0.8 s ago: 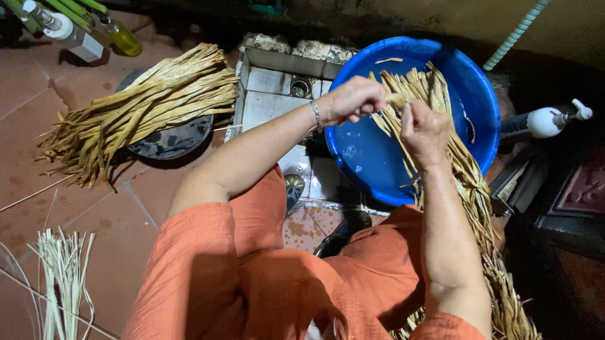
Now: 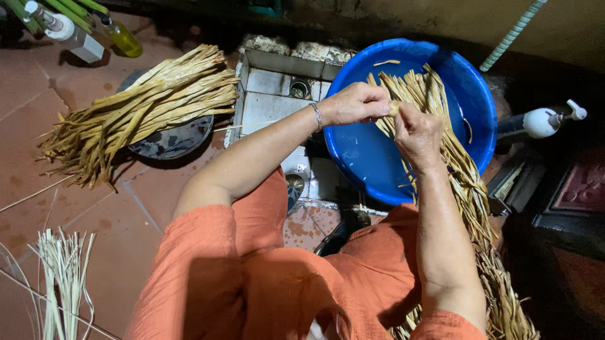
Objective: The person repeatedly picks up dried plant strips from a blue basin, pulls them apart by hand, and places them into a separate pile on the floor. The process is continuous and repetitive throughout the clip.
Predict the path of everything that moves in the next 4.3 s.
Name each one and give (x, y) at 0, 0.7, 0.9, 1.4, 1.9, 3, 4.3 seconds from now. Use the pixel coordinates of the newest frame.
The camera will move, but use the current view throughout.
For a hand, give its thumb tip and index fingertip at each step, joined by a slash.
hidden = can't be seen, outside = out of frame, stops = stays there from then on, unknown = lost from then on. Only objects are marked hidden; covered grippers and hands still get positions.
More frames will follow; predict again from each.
dried tan plant strip: (394, 109) (390, 105) (391, 99) (399, 101) (394, 101) (369, 92) (349, 91)
left hand: (386, 109)/(381, 113) (386, 105)/(388, 99) (388, 95)/(389, 93) (363, 93)/(359, 93) (345, 71)/(337, 69) (316, 42)/(317, 33) (352, 100)/(348, 105)
right hand: (396, 110)/(393, 106) (394, 106)/(394, 109) (392, 103)/(394, 106) (413, 102)/(412, 106) (410, 116)/(407, 119) (393, 125)/(396, 129) (360, 105)/(364, 96)

